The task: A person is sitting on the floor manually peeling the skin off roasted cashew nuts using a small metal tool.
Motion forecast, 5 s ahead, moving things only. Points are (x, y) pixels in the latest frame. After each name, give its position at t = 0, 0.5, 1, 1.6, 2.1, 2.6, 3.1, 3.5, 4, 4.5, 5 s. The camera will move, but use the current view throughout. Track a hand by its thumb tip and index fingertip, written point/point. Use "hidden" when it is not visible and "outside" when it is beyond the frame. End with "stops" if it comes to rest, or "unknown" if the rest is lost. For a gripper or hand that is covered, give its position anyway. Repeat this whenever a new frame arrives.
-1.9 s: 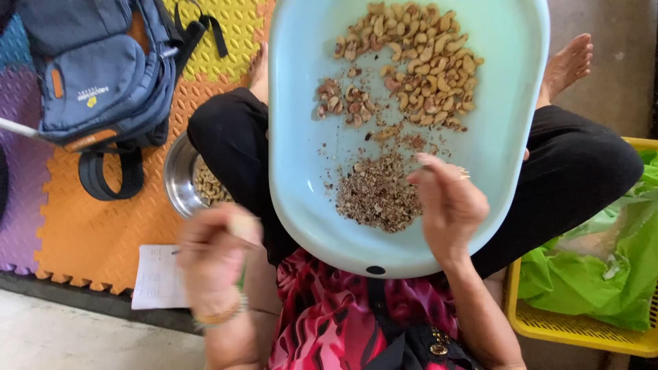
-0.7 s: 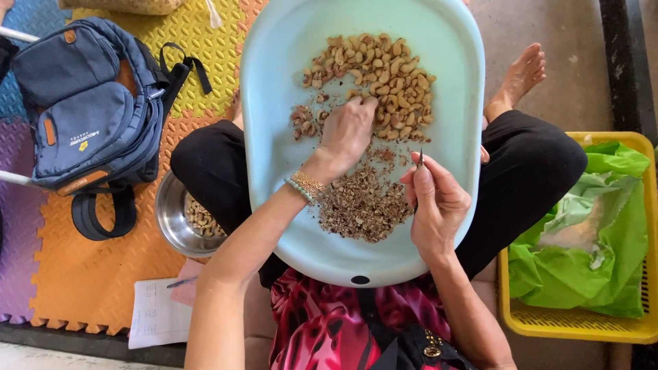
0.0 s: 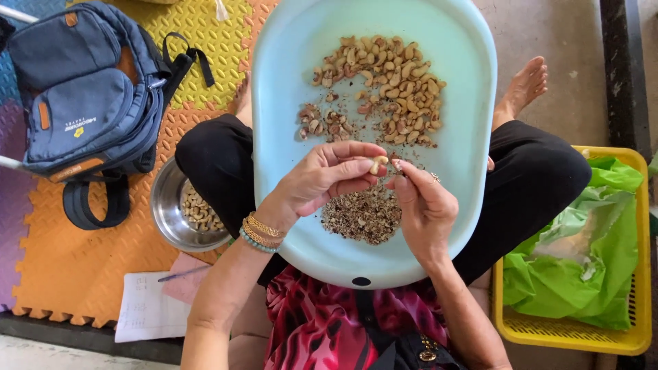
small black-handled peeling knife: (401, 173) (392, 179) (400, 191) (406, 181) (388, 183) (391, 203) (392, 203) (392, 205) (390, 205) (392, 203) (395, 201)
cashew nut: (378, 163) (374, 167) (360, 173) (373, 181) (360, 177) (353, 175) (352, 178) (351, 180) (347, 179) stops
left hand: (365, 164)/(377, 153) (366, 178)/(375, 158) (361, 183)/(373, 168) (371, 193)/(378, 167) (358, 188)/(363, 170) (349, 187)/(353, 168) (348, 191)/(353, 172) (347, 190)/(352, 172) (344, 189)/(348, 173) stops
right hand: (401, 177)/(397, 159) (386, 181)/(381, 166) (380, 185)/(384, 168) (380, 178)/(379, 177) (385, 184)/(374, 172) (371, 193)/(359, 180) (370, 194)/(358, 182) (370, 193)/(358, 182) (364, 193)/(357, 180) (364, 190)/(357, 179) (374, 189)/(365, 178)

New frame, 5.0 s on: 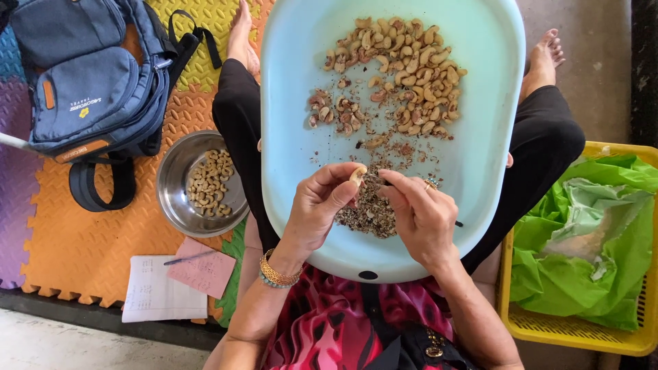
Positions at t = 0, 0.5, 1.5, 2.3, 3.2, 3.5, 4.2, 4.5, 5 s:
small black-handled peeling knife: (411, 199) (412, 200) (409, 202) (409, 201) (412, 202) (424, 209) (397, 188) (403, 183) (397, 204)
left hand: (354, 185)/(358, 168) (352, 188)/(357, 171) (358, 189)/(359, 168) (366, 192)/(358, 170) (363, 188)/(355, 167) (363, 189)/(355, 168) (357, 191)/(361, 174) (351, 185)/(356, 171) (347, 183)/(347, 170)
right hand: (389, 185)/(381, 173) (385, 186)/(377, 176) (382, 189)/(376, 180) (379, 186)/(375, 176) (378, 182)/(372, 173) (385, 179)/(372, 170) (373, 182)/(374, 177) (390, 173)/(379, 168) (373, 188)/(366, 178)

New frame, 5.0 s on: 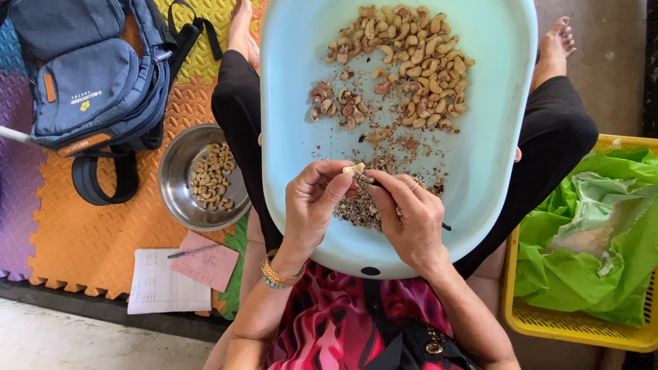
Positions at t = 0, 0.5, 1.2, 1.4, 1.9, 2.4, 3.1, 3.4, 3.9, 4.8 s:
small black-handled peeling knife: (401, 200) (403, 197) (408, 195) (407, 196) (412, 198) (406, 196) (392, 178) (398, 188) (418, 200) (418, 200)
cashew nut: (354, 169) (354, 167) (351, 166) (352, 166) (352, 168) (354, 164) (366, 172) (363, 180) (352, 179) (356, 184)
left hand: (349, 178)/(350, 165) (351, 177)/(350, 166) (348, 175)/(349, 168) (349, 175)/(349, 166) (349, 174)/(350, 166) (350, 172)/(353, 161) (366, 191)/(362, 171) (364, 196)/(362, 171) (352, 192)/(353, 166) (354, 197)/(357, 173)
right hand: (376, 183)/(369, 173) (375, 182)/(372, 172) (379, 180)/(376, 170) (378, 180)/(373, 170) (386, 183)/(383, 169) (383, 178)/(376, 169) (375, 178)/(373, 162) (373, 179)/(373, 173) (377, 192)/(370, 181) (375, 188)/(367, 176)

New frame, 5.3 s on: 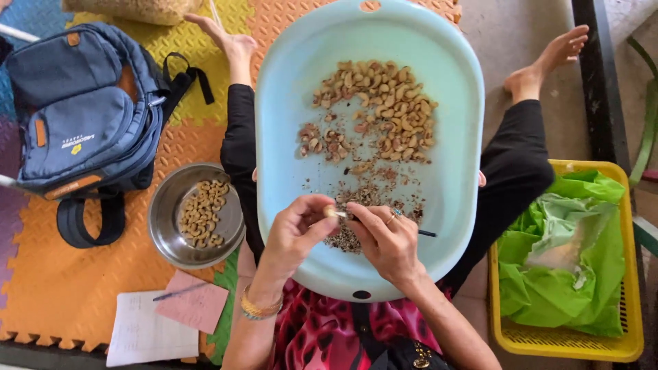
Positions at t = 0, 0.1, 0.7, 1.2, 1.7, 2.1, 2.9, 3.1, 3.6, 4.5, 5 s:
small black-handled peeling knife: (385, 223) (382, 226) (401, 190) (434, 126) (395, 86) (402, 98) (416, 122) (416, 125) (397, 110) (386, 194) (386, 184)
cashew nut: (330, 211) (346, 213) hidden hidden hidden (357, 229) (357, 229) (357, 229) (351, 219) (339, 195) (229, 175)
left hand: (334, 221)/(333, 204) (347, 224)/(346, 205) (332, 218)/(334, 205) (351, 223)/(362, 212) (352, 249)/(367, 236) (359, 318)/(386, 267) (372, 290)/(380, 278) (363, 321)/(380, 286) (355, 224)/(365, 226) (334, 200)/(339, 188) (228, 178)/(233, 170)
right hand: (353, 218)/(349, 206) (349, 219)/(348, 206) (367, 171)/(364, 167) (380, 101)/(385, 78) (379, 82)/(380, 75) (393, 98)/(398, 104) (393, 113)/(399, 116) (401, 114)/(399, 115) (388, 119)/(392, 113) (355, 205)/(355, 189) (363, 195)/(359, 189)

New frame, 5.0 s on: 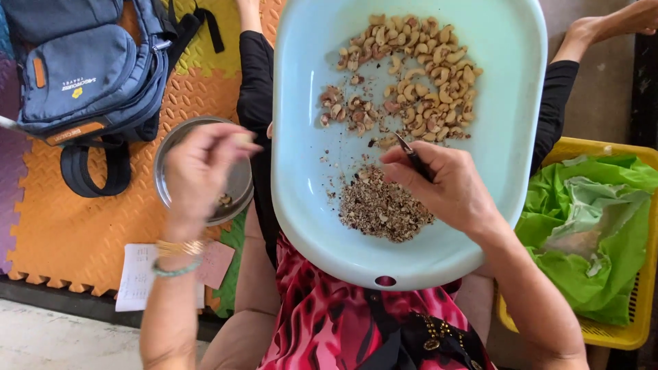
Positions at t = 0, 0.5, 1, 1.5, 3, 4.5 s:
small black-handled peeling knife: (417, 162) (415, 158) (483, 147) (504, 144) (449, 148) (425, 176)
cashew nut: hidden hidden hidden hidden (408, 139) (375, 147)
left hand: (242, 141)/(247, 132) (315, 168)/(324, 161) (363, 141)/(378, 140) (376, 71)/(423, 50) (396, 144)/(408, 135) (364, 156)/(370, 142)
right hand: (390, 172)/(385, 164) (396, 159)/(397, 151) (448, 130)/(441, 122) (478, 121)/(469, 111) (416, 149)/(416, 140) (402, 161)/(388, 134)

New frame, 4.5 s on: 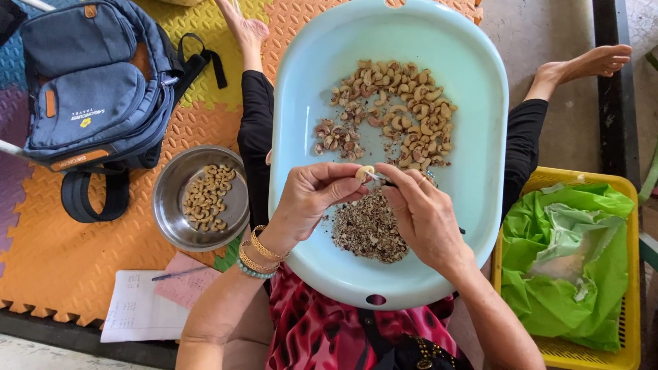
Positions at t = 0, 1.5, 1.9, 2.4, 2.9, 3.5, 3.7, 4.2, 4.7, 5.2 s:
small black-handled peeling knife: (409, 199) (413, 206) (409, 207) (397, 187) (396, 191) (410, 213) (410, 212) (410, 211) (408, 209) (410, 217)
cashew nut: (364, 173) (357, 169) (350, 167) (355, 179) (359, 192) (358, 181) (360, 180) (361, 181) (364, 190) (363, 186)
left hand: (355, 181)/(359, 168) (352, 183)/(351, 169) (345, 183)/(342, 168) (349, 191)/(348, 178) (352, 199)/(357, 182) (350, 190)/(352, 173) (353, 190)/(354, 175) (354, 191)/(355, 176) (355, 195)/(361, 182) (354, 196)/(356, 180)
right hand: (388, 186)/(375, 161) (383, 185)/(374, 169) (375, 182)/(367, 167) (375, 176)/(371, 163) (370, 186)/(370, 183) (379, 199)/(373, 185) (379, 198)/(373, 185) (378, 195)/(371, 183) (386, 191)/(375, 183) (381, 203)/(371, 189)

